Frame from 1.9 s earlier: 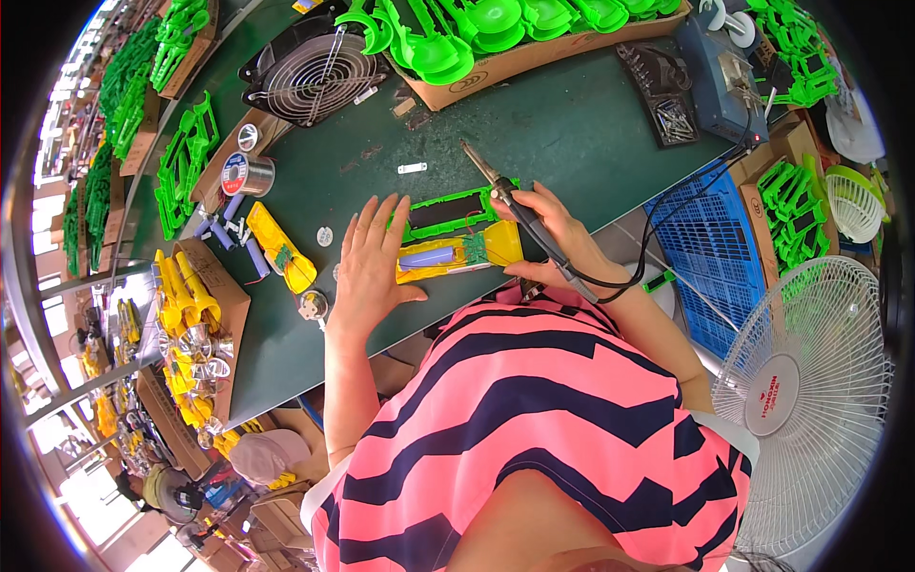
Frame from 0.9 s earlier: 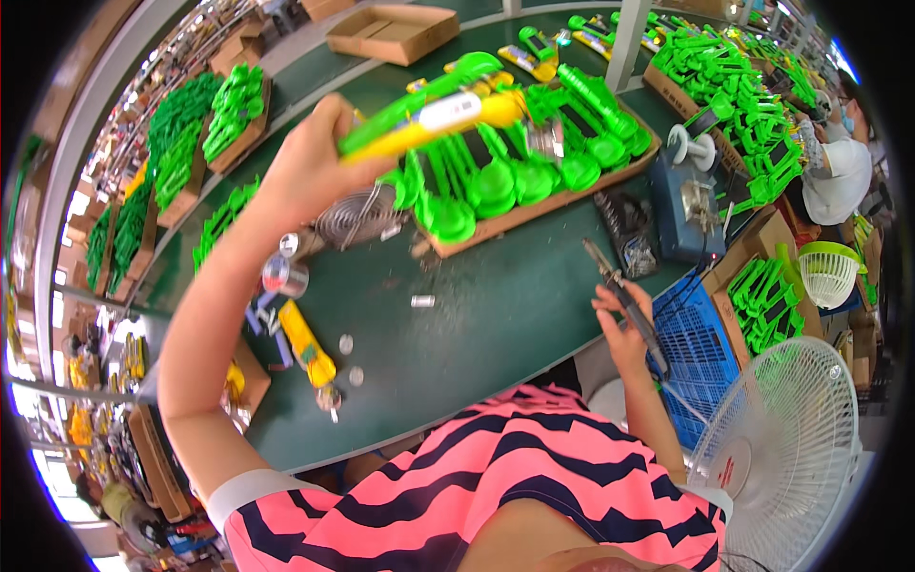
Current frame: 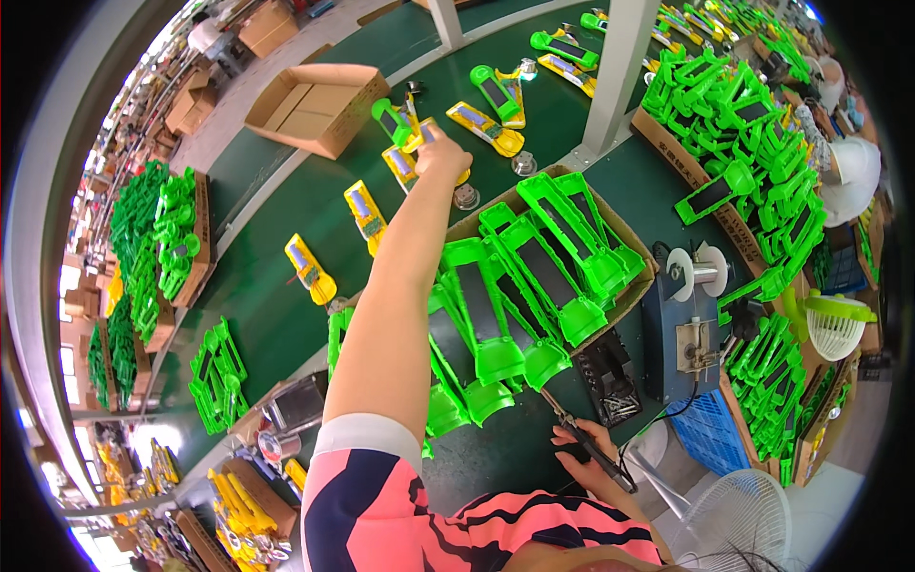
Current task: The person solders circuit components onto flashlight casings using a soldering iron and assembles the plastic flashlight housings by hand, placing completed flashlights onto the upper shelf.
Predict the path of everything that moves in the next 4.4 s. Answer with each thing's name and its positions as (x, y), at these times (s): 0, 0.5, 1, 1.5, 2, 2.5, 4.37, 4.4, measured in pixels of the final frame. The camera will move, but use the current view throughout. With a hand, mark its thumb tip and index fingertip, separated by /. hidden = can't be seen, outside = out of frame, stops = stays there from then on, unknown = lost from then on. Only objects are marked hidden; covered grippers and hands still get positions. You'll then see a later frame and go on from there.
soldering iron: (589, 443) (587, 445) (584, 449) (598, 463) (526, 367) (568, 410) (486, 472) (486, 472)
yellow flashlight casing with circuit board: (403, 170) (385, 199) (206, 369) (231, 500) (241, 525) (420, 499) (417, 533) (417, 533)
yellow flashlight casing with circuit board: (367, 219) (364, 219) (193, 342) (221, 485) hidden hidden hidden hidden
green flashlight casing with solar panel: (575, 229) (575, 229) (575, 229) (575, 229) (575, 229) (511, 271) (455, 457) (455, 457)
left hand: (470, 156)/(428, 122) (404, 206)/(363, 187) (221, 381)/(200, 347) (226, 493)/(214, 497) (236, 525)/(214, 506) (422, 497)/(400, 474) (415, 476)/(416, 477) (415, 476)/(416, 477)
right hand: (557, 457)/(578, 424) (560, 462)/(579, 432) (565, 457)/(580, 433) (594, 470)/(601, 450) (492, 364)/(499, 338) (545, 386)/(538, 378) (473, 476)/(471, 467) (472, 476)/(471, 467)

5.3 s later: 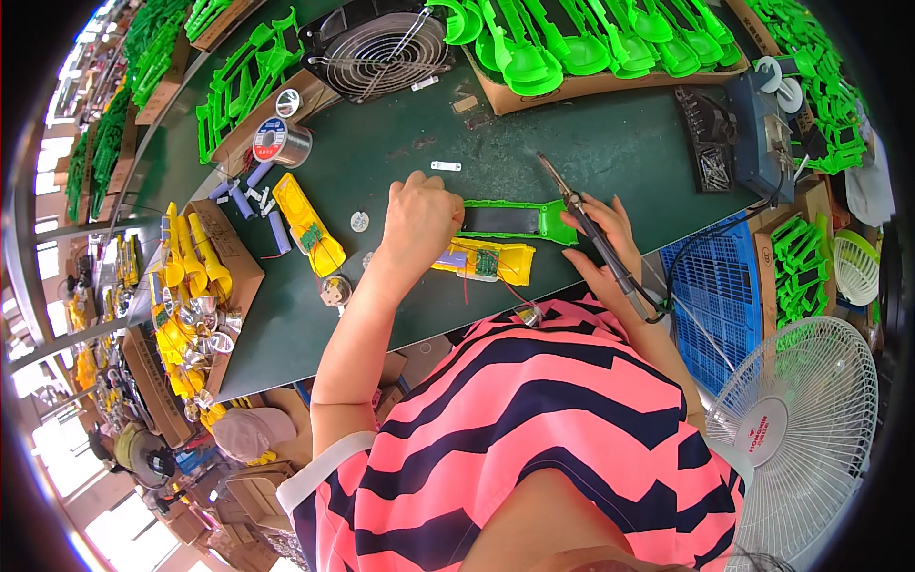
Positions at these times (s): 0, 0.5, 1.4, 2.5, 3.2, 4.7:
soldering iron: (593, 233) (593, 233) (615, 199) (556, 244) (570, 213) (612, 255)
yellow flashlight casing with circuit board: (476, 260) (476, 260) (476, 260) (476, 260) (489, 238) (485, 236)
green flashlight casing with solar panel: (508, 222) (506, 222) (483, 214) (483, 209) (484, 189) (486, 186)
left hand: (449, 220)/(452, 220) (492, 269)/(505, 262) (490, 218)/(494, 216) (489, 216)/(494, 213) (495, 246)/(495, 237) (488, 244)/(484, 241)
right hand: (569, 252)/(581, 213) (569, 249)/(581, 208) (597, 205)/(594, 193) (543, 271)/(558, 222) (542, 247)/(550, 185) (598, 258)/(603, 239)

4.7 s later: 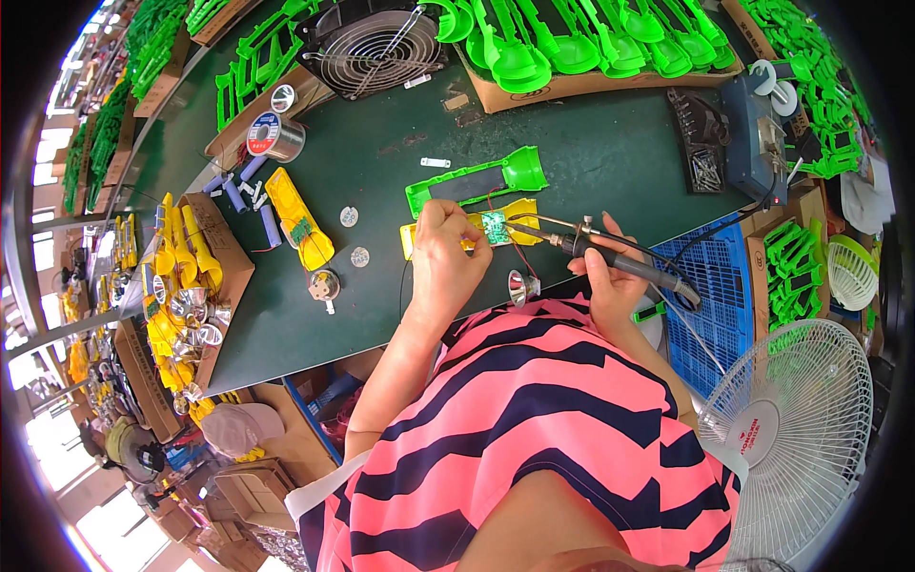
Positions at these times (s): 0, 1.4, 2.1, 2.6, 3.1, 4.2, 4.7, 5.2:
soldering iron: (600, 253) (603, 266) (601, 264) (603, 260) (595, 257) (731, 147) hidden hidden
yellow flashlight casing with circuit board: (472, 230) (473, 228) (473, 229) (474, 228) hidden (473, 235) (385, 176) (226, 97)
green flashlight casing with solar panel: (475, 183) (475, 183) (475, 183) (475, 183) (475, 183) (473, 187) (382, 154) (216, 97)
right hand: (587, 256)/(592, 237) (574, 265)/(582, 247) (573, 261)/(580, 246) (572, 258)/(582, 242) (565, 256)/(572, 240) (712, 156)/(726, 152) (691, 110)/(693, 49) outside

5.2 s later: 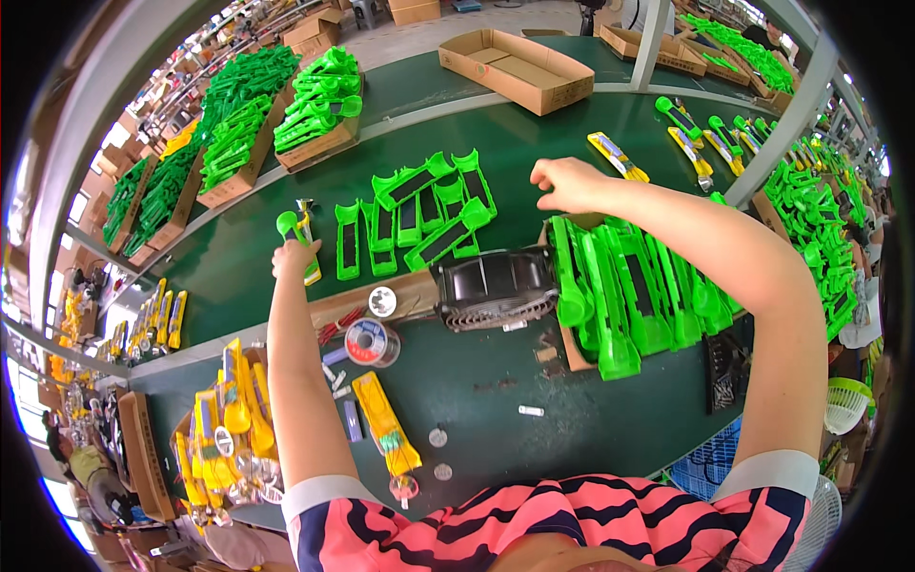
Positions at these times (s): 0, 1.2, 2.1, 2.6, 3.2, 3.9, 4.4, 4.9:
soldering iron: hidden hidden (744, 363) (744, 363) (744, 363) (759, 358) (681, 426) (701, 427)
yellow flashlight casing with circuit board: (307, 246) (340, 242) stops
green flashlight casing with solar panel: (295, 237) (330, 237) stops
bunch of green flashlight casings: (415, 214) (423, 201) (718, 228) (673, 301) (667, 318) stops
yellow flashlight casing with circuit board: hidden hidden hidden hidden hidden (217, 341) (208, 336) (447, 453)
green flashlight casing with solar panel: hidden hidden hidden (666, 385) (666, 385) (666, 385) (666, 385) (677, 412)
left hand: (317, 247)/(290, 244) (390, 175)/(384, 199) (628, 230)/(687, 180) (623, 292)/(672, 318) (601, 318)/(637, 309) (212, 311)/(204, 320) (212, 310)/(197, 265) (388, 457)/(384, 444)
right hand: (543, 206)/(537, 183) (423, 177)/(438, 185) (703, 213)/(700, 152) (704, 267)/(675, 283) (740, 262)/(753, 194) (755, 349)/(753, 347) (648, 425)/(690, 408) (659, 429)/(707, 403)

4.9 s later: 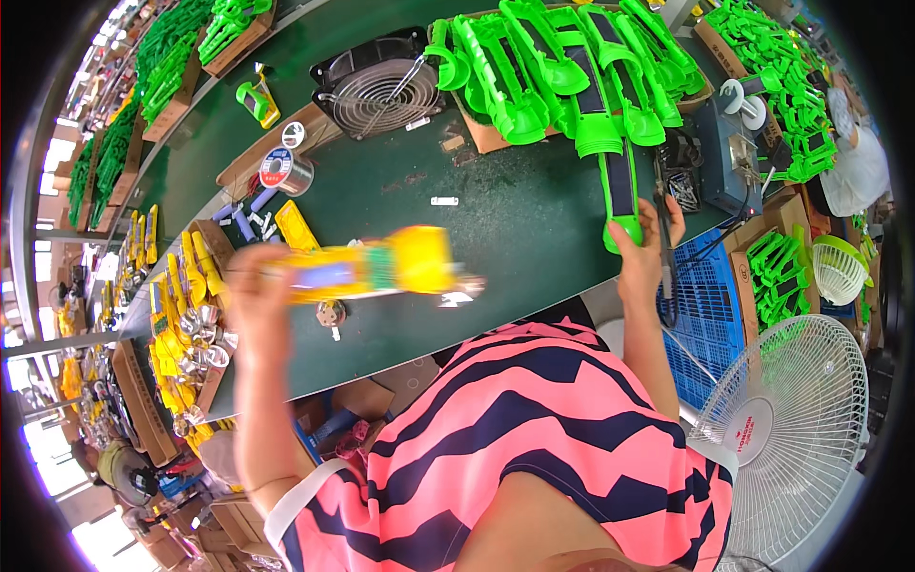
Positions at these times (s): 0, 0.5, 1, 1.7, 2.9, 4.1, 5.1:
soldering iron: (663, 229) (626, 276) (564, 282) (573, 241) (604, 264) (606, 256) (604, 272)
yellow flashlight casing with circuit board: (365, 267) (491, 286) (494, 295) stops
green flashlight casing with solar panel: (619, 193) (597, 236) (527, 257) (511, 259) (525, 258) (483, 265) (482, 264)
left hand: (290, 265)/(285, 251) (486, 282)/(484, 255) (470, 258)/(473, 255) (471, 266)/(474, 267) (465, 265)/(466, 269) (493, 268)/(497, 265) (492, 267)/(492, 267)
right hand: (609, 228)/(663, 199) (621, 277)/(623, 261) (557, 286)/(553, 267) (558, 244)/(555, 240) (580, 275)/(595, 241) (577, 267)/(582, 247) (580, 282)/(585, 256)

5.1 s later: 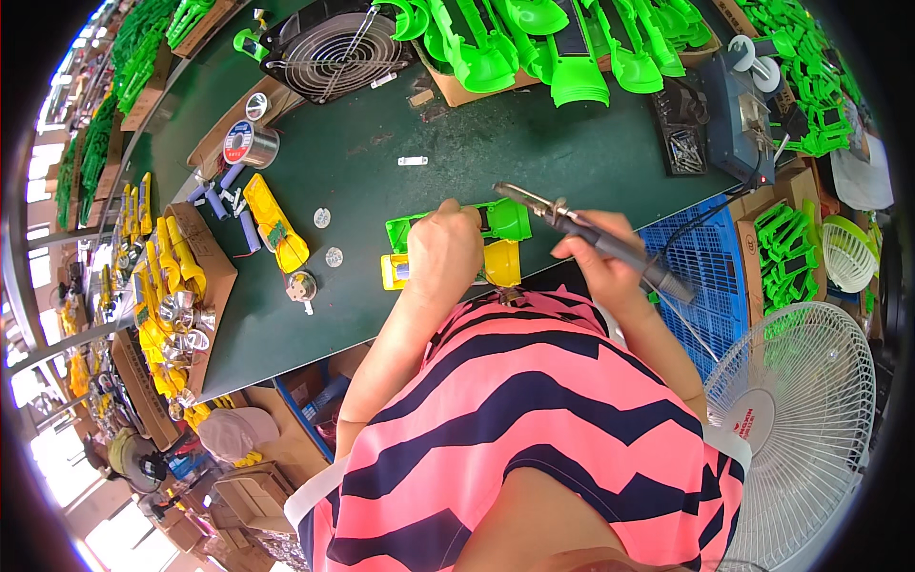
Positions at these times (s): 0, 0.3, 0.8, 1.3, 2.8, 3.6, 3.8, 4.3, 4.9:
soldering iron: (593, 237) (524, 247) (561, 231) (590, 265) (596, 268) (597, 269) (596, 266) (624, 245) (679, 215)
yellow flashlight casing with circuit board: (452, 267) (454, 267) (459, 244) stops
green flashlight casing with solar panel: (460, 226) (461, 223) (460, 202) (460, 202) (460, 202) (460, 202) (460, 202) (460, 202) (453, 227)
left hand: (472, 229)/(473, 228) (477, 230)/(476, 224) (476, 257)/(476, 251) (470, 257)/(465, 253) (460, 271)/(469, 259) (468, 269)/(476, 255) (472, 262)/(476, 257) (468, 255)/(470, 245) (426, 271)/(403, 257)
right hand: (566, 248)/(573, 219) (506, 295)/(512, 233) (530, 255)/(536, 208) (570, 266)/(576, 246) (569, 268)/(577, 251) (560, 268)/(567, 255) (564, 265)/(572, 251) (607, 242)/(617, 222) (667, 205)/(674, 194)

